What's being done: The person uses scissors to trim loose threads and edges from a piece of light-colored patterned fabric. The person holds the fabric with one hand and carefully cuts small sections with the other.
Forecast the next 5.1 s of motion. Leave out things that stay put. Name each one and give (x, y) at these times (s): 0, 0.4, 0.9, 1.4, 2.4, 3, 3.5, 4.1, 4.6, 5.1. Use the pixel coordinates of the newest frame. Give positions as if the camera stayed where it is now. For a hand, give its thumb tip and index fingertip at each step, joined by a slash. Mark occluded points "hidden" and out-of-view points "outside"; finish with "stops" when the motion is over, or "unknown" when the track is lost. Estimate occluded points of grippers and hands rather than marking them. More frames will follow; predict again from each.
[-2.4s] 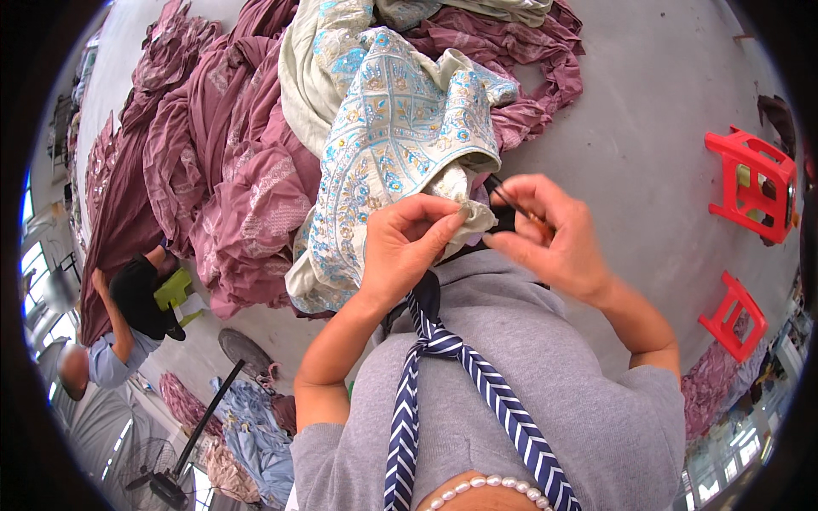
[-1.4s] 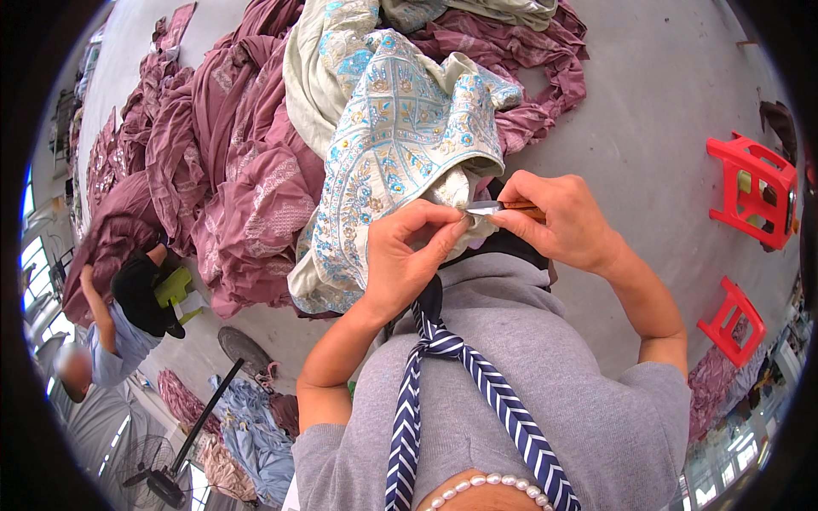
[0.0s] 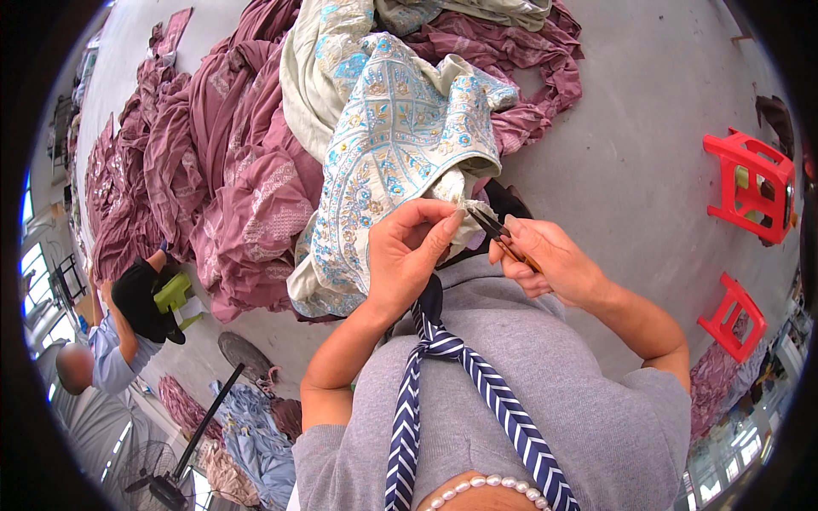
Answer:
pale green fabric with blue floral pattern: (399, 143) (399, 142) (399, 141) (398, 141) (398, 141) (396, 141) (377, 117) (303, 96) (308, 129) (325, 144)
small scissors with brown handles: (502, 238) (502, 237) (501, 235) (490, 222) (512, 212) (497, 206) (405, 176) (270, 157) (365, 185) hidden
left hand: (455, 223)/(454, 215) (454, 219)/(455, 213) (453, 221)/(454, 216) (455, 223)/(454, 218) (454, 229)/(452, 226) (431, 224)/(429, 216) (328, 240)/(323, 231) (310, 308)/(303, 300) (281, 265)/(278, 260) (340, 285)/(327, 273)
right hand: (513, 219)/(498, 263) (512, 218)/(499, 261) (510, 216)/(499, 258) (498, 224)/(498, 246) (484, 213)/(494, 210) (477, 228)/(477, 220) (383, 198)/(373, 165) (294, 202)/(303, 185) (335, 217)/(335, 190) (390, 303)/(379, 292)

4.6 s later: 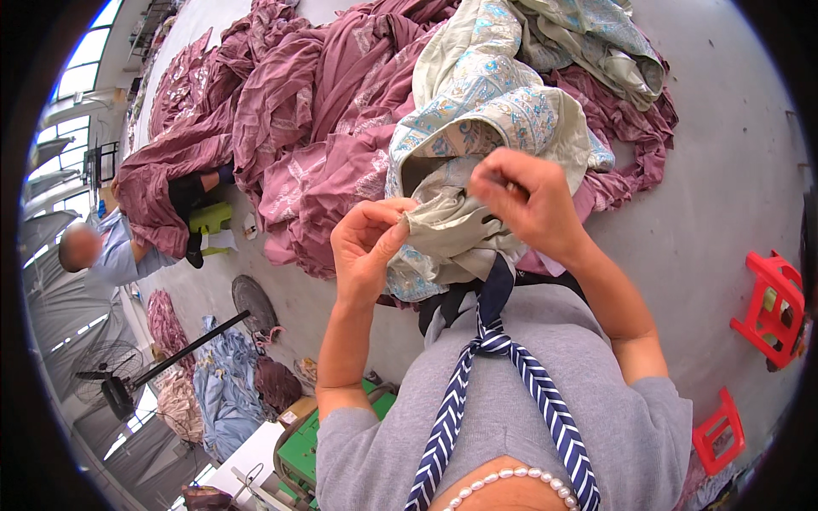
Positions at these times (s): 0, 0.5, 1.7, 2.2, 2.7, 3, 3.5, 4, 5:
pale green fabric with blue floral pattern: (483, 120) (488, 139) (486, 146) (487, 150) (487, 157) (487, 150) (488, 150) (501, 150) (523, 144)
small scissors with brown handles: (511, 189) hidden hidden (516, 267) (550, 233) (555, 232) (565, 263) (585, 239) (587, 250)
left hand: (403, 226)/(400, 221) (446, 267)/(439, 252) (434, 277)/(425, 265) (478, 260)/(462, 242) (480, 250)/(480, 218) (495, 257)/(491, 233) (509, 255)/(504, 252) (527, 251)/(525, 243) (551, 227)/(547, 226)
right hand: (474, 205)/(483, 182) (485, 300)/(486, 286) (464, 337)/(464, 321) (492, 287)/(507, 256) (525, 247)/(526, 253) (529, 249)/(528, 248) (536, 264)/(537, 247) (552, 244)/(551, 243) (599, 213)/(592, 213)

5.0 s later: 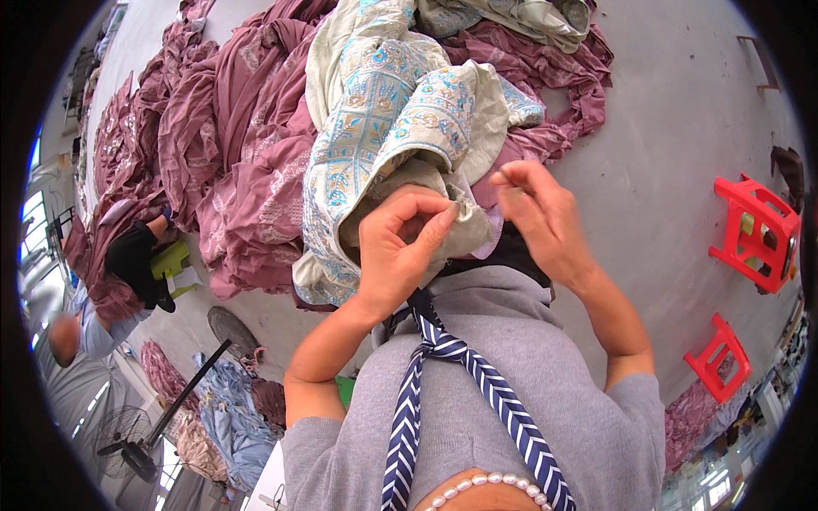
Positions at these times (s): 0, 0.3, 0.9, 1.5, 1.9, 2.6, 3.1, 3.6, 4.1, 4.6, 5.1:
small scissors with brown handles: (500, 231) (501, 235) (497, 233) (495, 231) (495, 230) (497, 227) (499, 219) (488, 206) (531, 198) (509, 213) (506, 241)
left hand: (452, 215)/(451, 213) (456, 210)/(453, 208) (456, 209)/(453, 205) (455, 210)/(452, 206) (454, 210)/(450, 205) (455, 204)/(454, 201) (459, 205)/(457, 199) (456, 206)/(454, 200) (446, 204)/(446, 199) (446, 213)/(441, 205) (452, 240)/(448, 228)
right hand: (506, 187)/(502, 186) (513, 219)/(489, 257) (508, 223)/(489, 258) (506, 219)/(487, 253) (506, 216)/(488, 254) (509, 212)/(493, 254) (508, 206)/(501, 247) (494, 219)/(495, 218) (494, 212)/(501, 207) (479, 213)/(481, 215) (473, 236)/(473, 226)

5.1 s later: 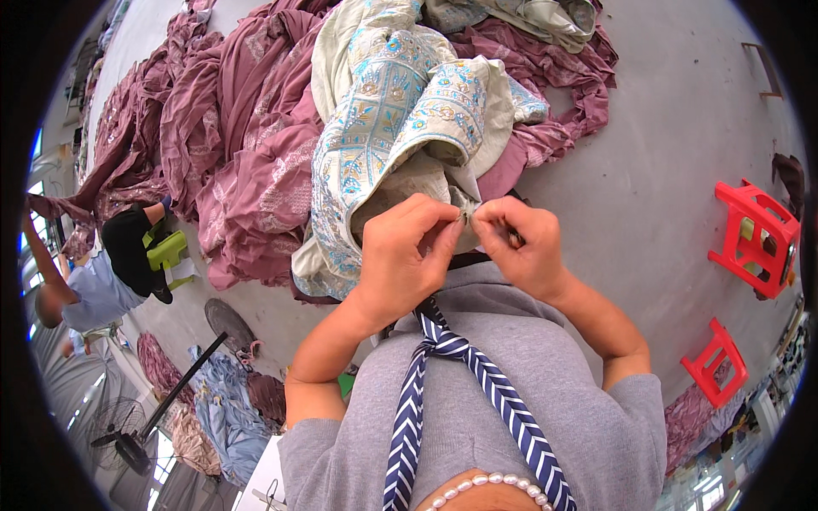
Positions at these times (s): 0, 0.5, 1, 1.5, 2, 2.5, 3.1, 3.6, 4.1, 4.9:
pale green fabric with blue floral pattern: (406, 125) (406, 125) (407, 124) (405, 124) (378, 100) (374, 89) (380, 89) (394, 113) (401, 118) (398, 129)
small scissors with brown handles: (510, 233) (497, 242) (494, 214) (494, 192) (499, 168) (486, 181) (470, 197) (520, 158) (509, 174) (494, 228)
left hand: (455, 230)/(452, 218) (432, 208)/(427, 200) (427, 213)/(423, 209) (422, 218)/(422, 212) (429, 207)/(433, 202) (430, 189)/(431, 180) (424, 195)/(425, 181) (427, 186)/(425, 181) (443, 197)/(439, 190) (455, 209)/(454, 197)
right hand: (477, 227)/(477, 217) (454, 252)/(460, 241) (464, 216)/(465, 218) (470, 201)/(470, 216) (472, 184)/(476, 200) (467, 177)/(472, 172) (465, 206)/(454, 181) (489, 160)/(480, 162) (482, 179)/(487, 178) (507, 211)/(487, 255)

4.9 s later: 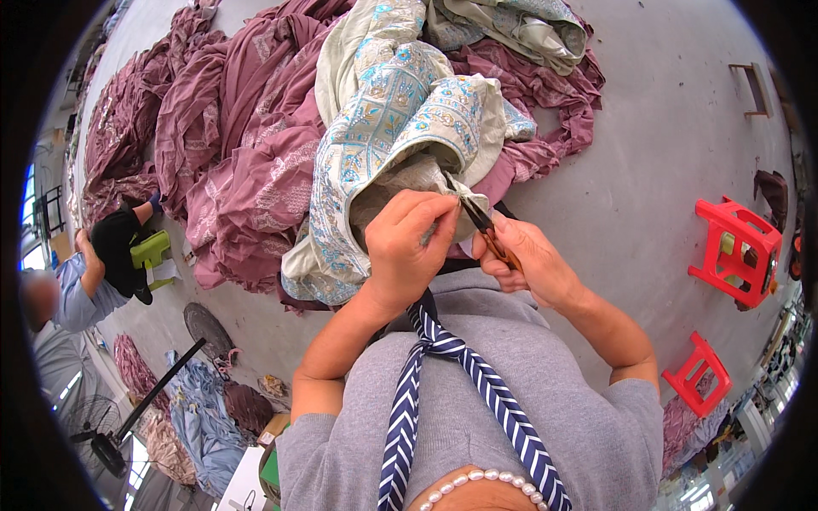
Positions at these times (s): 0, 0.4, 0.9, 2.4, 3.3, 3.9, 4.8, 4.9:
small scissors with brown handles: (488, 231) (489, 229) (492, 232) (478, 223) (486, 220) (503, 231) (500, 217) (493, 221)
left hand: (452, 212)/(451, 201) (449, 214)/(449, 200) (448, 219)/(454, 207) (447, 242)/(455, 218) (438, 231)/(436, 218) (450, 221)/(448, 208) stops
right hand: (501, 215)/(480, 258) (501, 213)/(483, 256) (501, 215)/(490, 258) (481, 232)/(489, 238) (468, 222)/(472, 211) (476, 225)/(476, 220) (503, 212)/(488, 231) (505, 214)/(486, 241)

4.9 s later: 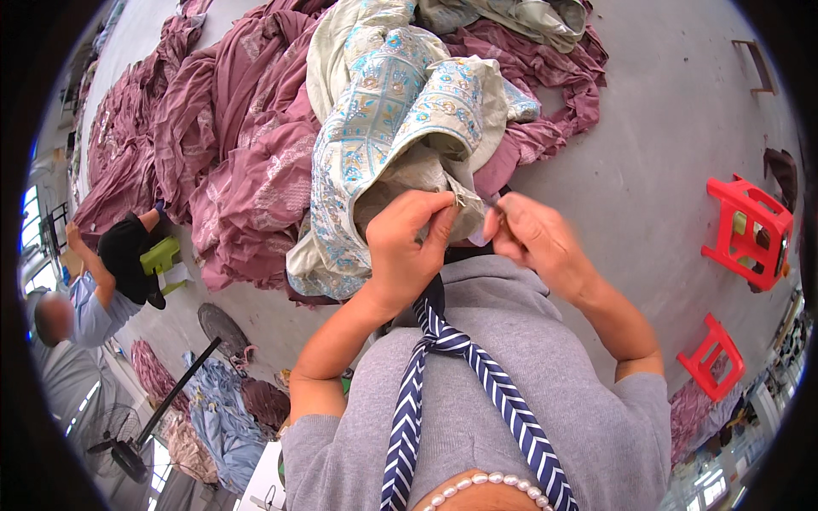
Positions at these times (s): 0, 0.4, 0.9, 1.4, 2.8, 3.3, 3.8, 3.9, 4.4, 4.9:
small scissors with brown handles: (496, 208) (492, 226) (490, 220) (483, 206) (510, 224) (516, 197) (516, 205) (513, 192) (501, 227) (490, 215)
left hand: (453, 211)/(450, 200) (452, 212)/(452, 197) (450, 217)/(462, 197) (455, 212)/(463, 194) (455, 212)/(453, 205) (463, 216)/(462, 211) (464, 213)/(465, 210) (463, 212)/(466, 207) (460, 214)/(457, 202) (458, 215)/(455, 205)
right hand: (509, 201)/(490, 229) (504, 212)/(490, 257) (500, 215)/(495, 250) (493, 208)/(496, 245) (481, 217)/(485, 207) (486, 206)/(492, 211) (485, 199)/(492, 200) (488, 198)/(491, 202) (512, 215)/(501, 256) (505, 215)/(508, 242)

